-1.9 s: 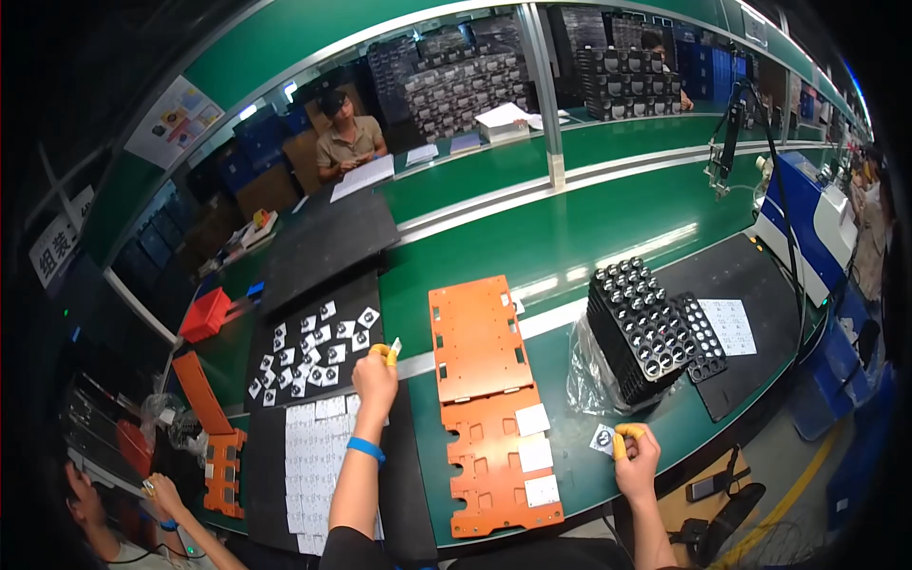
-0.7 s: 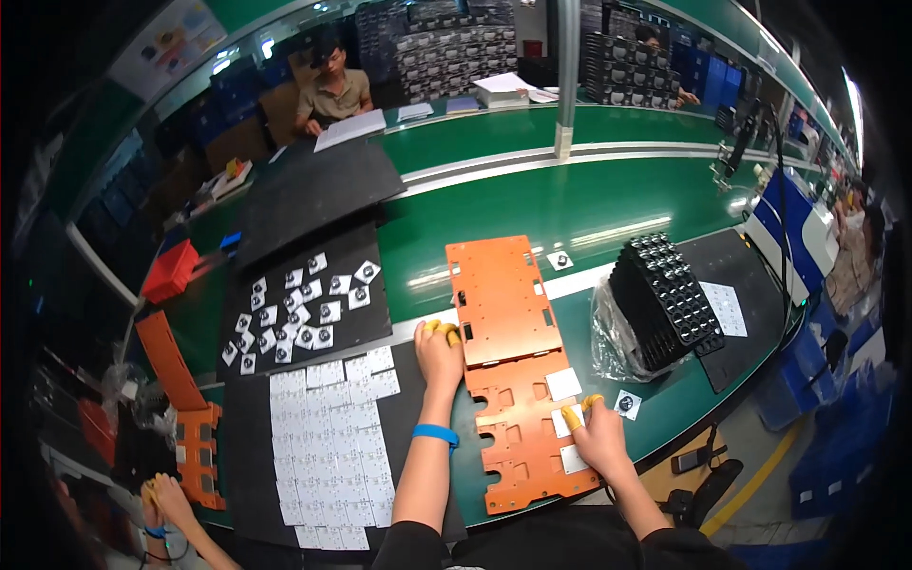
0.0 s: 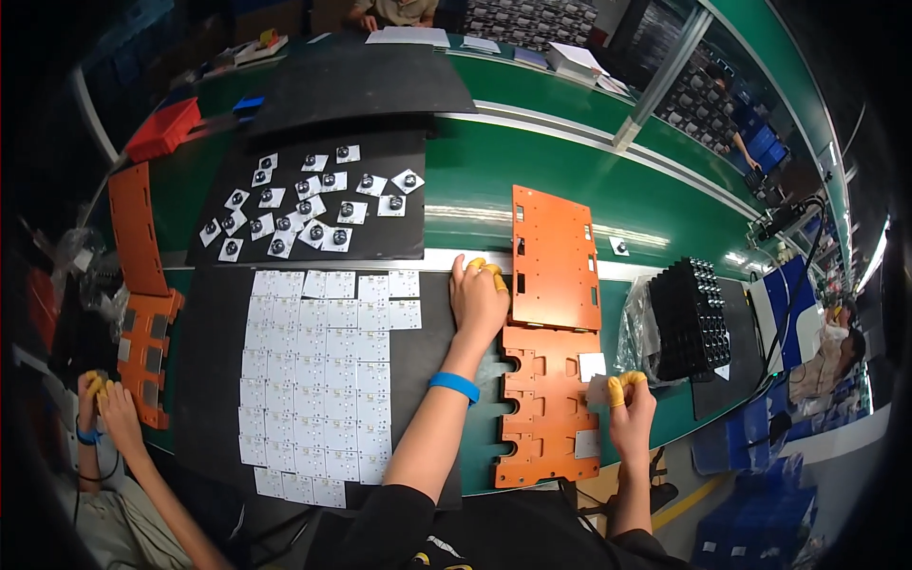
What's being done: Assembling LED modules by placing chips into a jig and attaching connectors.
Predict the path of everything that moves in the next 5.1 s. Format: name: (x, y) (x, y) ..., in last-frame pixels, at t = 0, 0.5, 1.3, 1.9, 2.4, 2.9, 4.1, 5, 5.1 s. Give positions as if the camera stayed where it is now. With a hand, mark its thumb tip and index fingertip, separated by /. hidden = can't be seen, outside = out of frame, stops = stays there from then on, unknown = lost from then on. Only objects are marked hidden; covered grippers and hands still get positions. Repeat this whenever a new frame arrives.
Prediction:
white LED board with black lens: (598, 392) (523, 333) (397, 236) stops
white LED board with black lens: (587, 443) (587, 443) (589, 440) (529, 368) (374, 223) (364, 235) stops
white LED board with black lens: (591, 366) (591, 366) (591, 366) (591, 366) (591, 366) (591, 366) (424, 187) (386, 168) (382, 166)
left hand: (494, 283)/(493, 273) (512, 280)/(500, 271) (495, 281)/(495, 271) (502, 282)/(498, 276) (516, 272)/(500, 271) (505, 284)/(494, 265) stops
right hand: (607, 380)/(616, 383) (410, 242)/(414, 238) (588, 435)/(605, 445) (548, 357)/(557, 366) (378, 237)/(391, 231) (483, 282)/(490, 275) (416, 189)/(434, 184) (392, 169)/(398, 163) (419, 176)/(415, 170)

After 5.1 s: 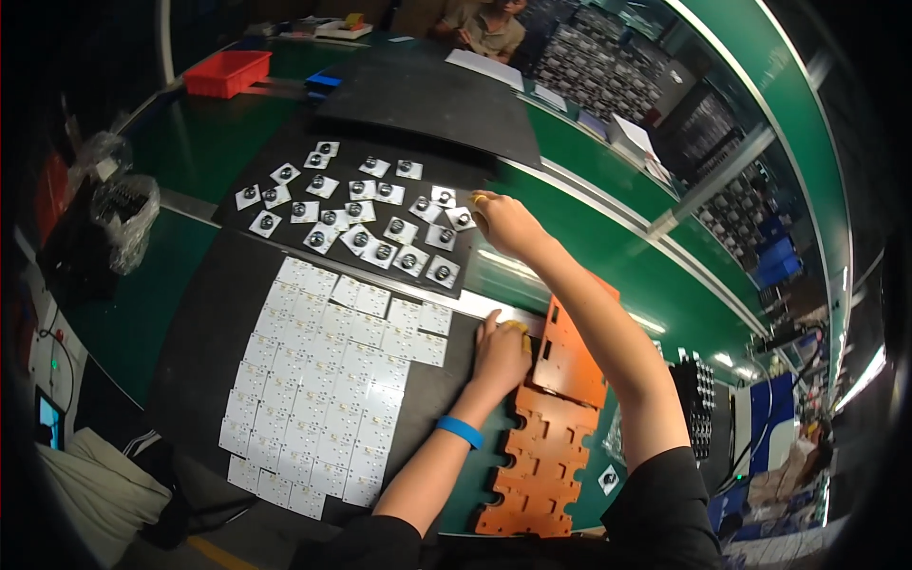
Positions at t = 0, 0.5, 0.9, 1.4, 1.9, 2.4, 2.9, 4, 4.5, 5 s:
white square LED board: (435, 318) (443, 320) (449, 321) (456, 323) (453, 313) (595, 387) (599, 407) (624, 402) (606, 414) (586, 426)
round black lens: (610, 479) (610, 479) (610, 479) (613, 472) (610, 466) (565, 417) hidden hidden (552, 415) (552, 415)
left hand: (522, 344)/(523, 333) (471, 315)/(458, 290) (472, 314)/(463, 293) (459, 316)/(435, 298) (449, 317)/(443, 294) (581, 392)/(589, 368) (591, 416)/(603, 387) (616, 406)/(615, 395) (603, 493)/(616, 470) (445, 565)/(446, 552)
right hand: (480, 216)/(477, 209) (595, 405)/(578, 394) (617, 506)/(619, 499) (602, 482)/(614, 472) (595, 474)/(606, 464) (558, 428)/(570, 412) (596, 427)/(592, 407) (609, 419)/(610, 401) (608, 409)/(603, 401) (589, 419)/(580, 412)

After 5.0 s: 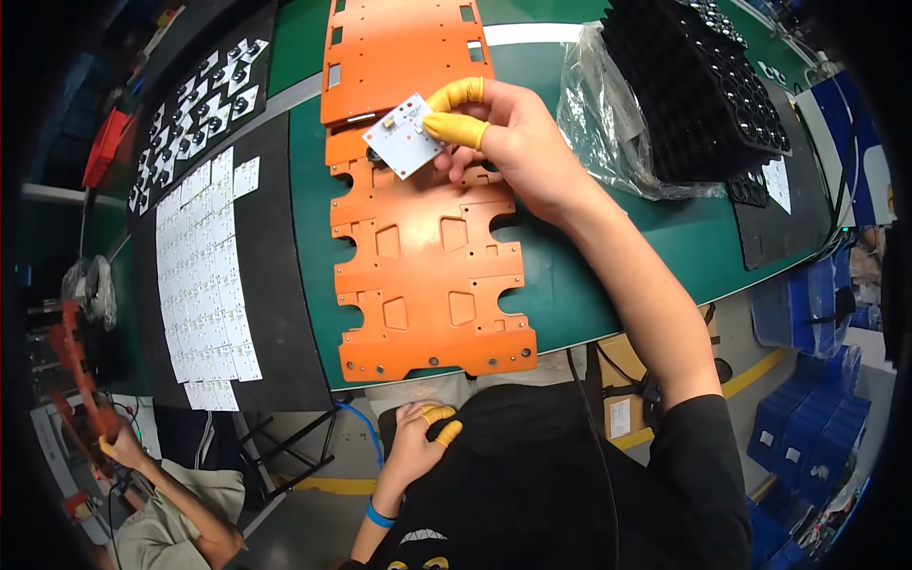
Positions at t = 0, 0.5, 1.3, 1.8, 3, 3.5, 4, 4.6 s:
white square LED board: (405, 135) (429, 128) (441, 113) (414, 152) (385, 197) (394, 189) (395, 189) (385, 194)
round black lens: (376, 157) (376, 157) (376, 157) (392, 199) (398, 184) stops
left hand: (454, 428)/(449, 409) (463, 366)/(457, 343) (369, 191)/(346, 147) (403, 223)/(391, 180) (388, 229)/(374, 196) (383, 215)/(375, 174) (386, 218)/(378, 178) (378, 221)/(375, 185)
right hand: (431, 123)/(426, 124) (452, 107)/(442, 110) (450, 108)/(439, 106) (438, 142)/(421, 138) (415, 220)/(400, 176) (406, 219)/(418, 175) (407, 220)/(414, 178) (399, 227)/(412, 164)

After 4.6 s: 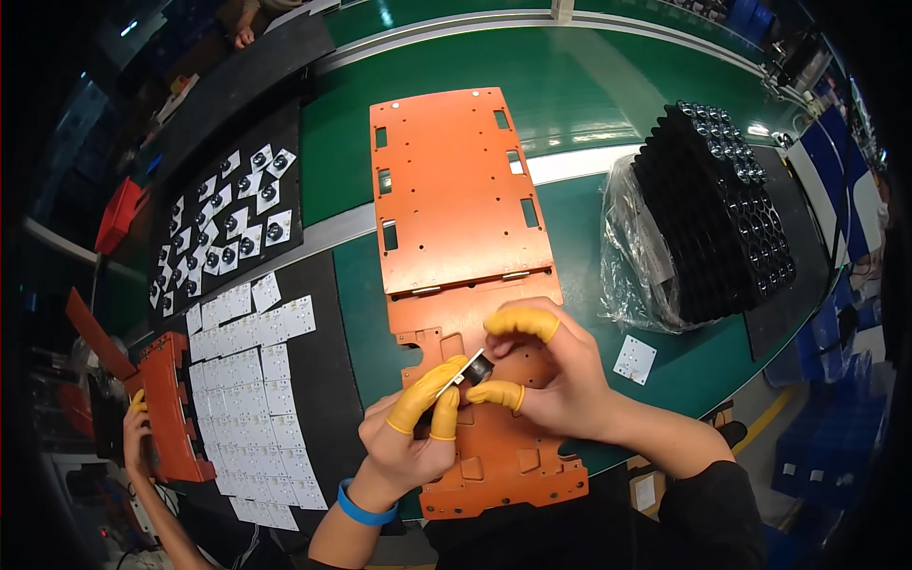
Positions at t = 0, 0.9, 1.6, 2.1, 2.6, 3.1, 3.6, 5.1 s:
white square LED board: (462, 372) (472, 376) (447, 361) (473, 381) (470, 380) (461, 381) (455, 359) (462, 367)
round black lens: (477, 370) (482, 392) (427, 352) (455, 380) (472, 379) (473, 374) (482, 359) (478, 369)
left hand: (453, 391)/(452, 365) (499, 416)/(469, 397) (440, 374)/(422, 345) (456, 390)/(442, 362) (462, 397)/(452, 353) (472, 404)/(456, 344) (460, 380)/(444, 343) (467, 386)/(453, 350)
right hand: (476, 401)/(487, 347) (497, 394)/(501, 381) (484, 405)/(471, 378) (491, 405)/(498, 355) (481, 411)/(486, 372) (482, 396)/(488, 368) (489, 381)/(491, 348) (489, 388)/(493, 363)

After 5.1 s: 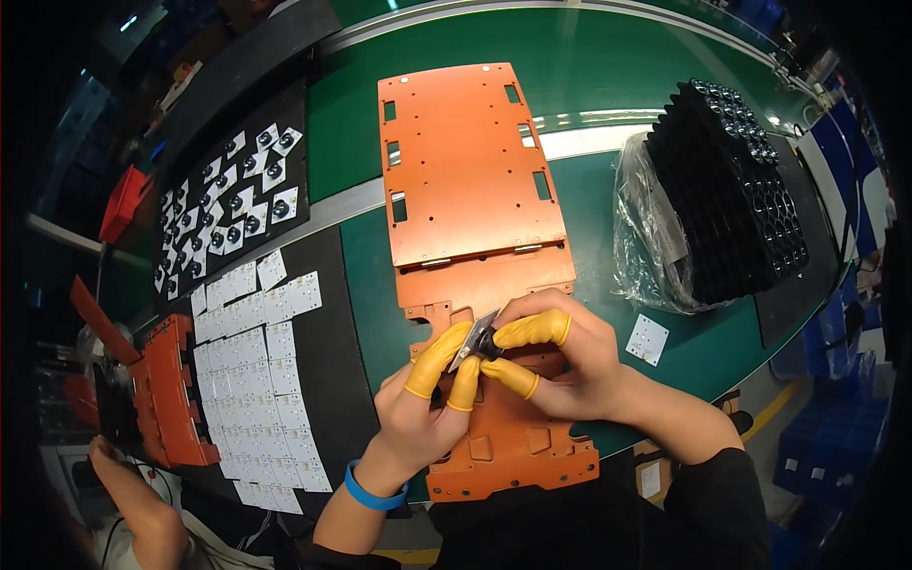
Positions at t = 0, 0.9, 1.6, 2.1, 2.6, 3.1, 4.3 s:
white square LED board: (472, 342) (469, 346) (465, 350) (466, 348) (475, 351) (486, 365) (469, 345)
round black lens: (489, 343) (487, 346) (486, 349) (484, 348) (491, 346) (496, 368) hidden
left hand: (476, 362)/(462, 325) (475, 363)/(463, 328) (470, 362)/(459, 333) (469, 366)/(464, 337) (468, 371)/(467, 342) (492, 395)/(471, 355) (484, 373)/(461, 361)
right hand: (499, 365)/(504, 338) (495, 371)/(503, 335) (493, 375)/(509, 343) (493, 375)/(507, 339) (492, 375)/(503, 325) (502, 403)/(501, 344) (492, 377)/(489, 352)

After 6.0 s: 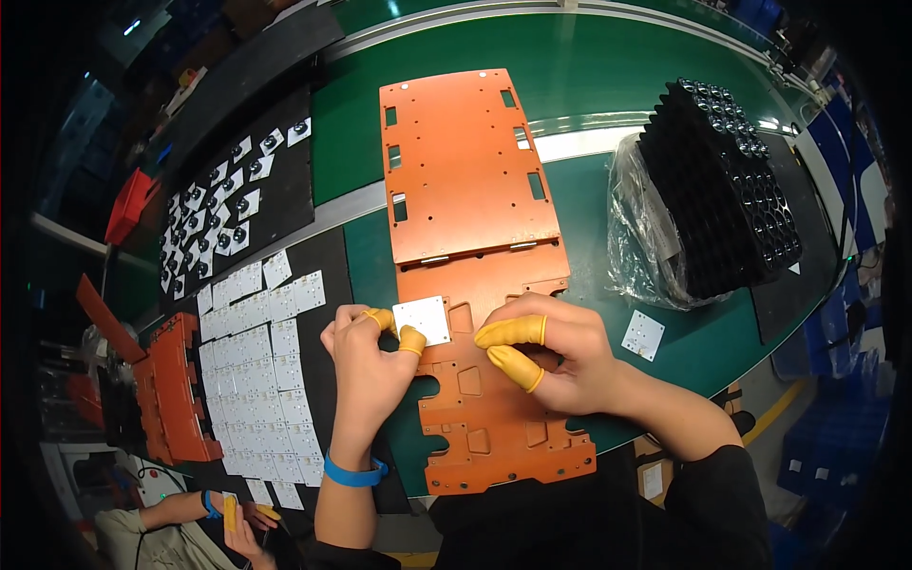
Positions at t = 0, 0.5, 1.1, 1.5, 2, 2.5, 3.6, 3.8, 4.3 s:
white square LED board: (308, 292) (308, 292) (321, 282) (329, 286) (337, 287) (327, 297) (382, 299) (389, 307) (409, 314)
round black lens: hidden hidden hidden hidden hidden hidden (775, 152) (619, 255) (472, 321)
left hand: (411, 335)/(394, 328) (417, 340)/(402, 328) (372, 315)/(347, 283) (349, 321)/(330, 287) (344, 309)/(337, 284) (341, 298)/(336, 288) (405, 297)/(396, 270) (407, 303)/(404, 280) (443, 333)/(441, 301)
right hand: (496, 354)/(489, 339) (494, 359)/(487, 344) (494, 358)/(484, 345) (489, 353)/(485, 338) (571, 316)/(567, 295) (735, 167)/(743, 146) (745, 155)/(761, 128) (610, 275)/(624, 228) (480, 343)/(476, 303)

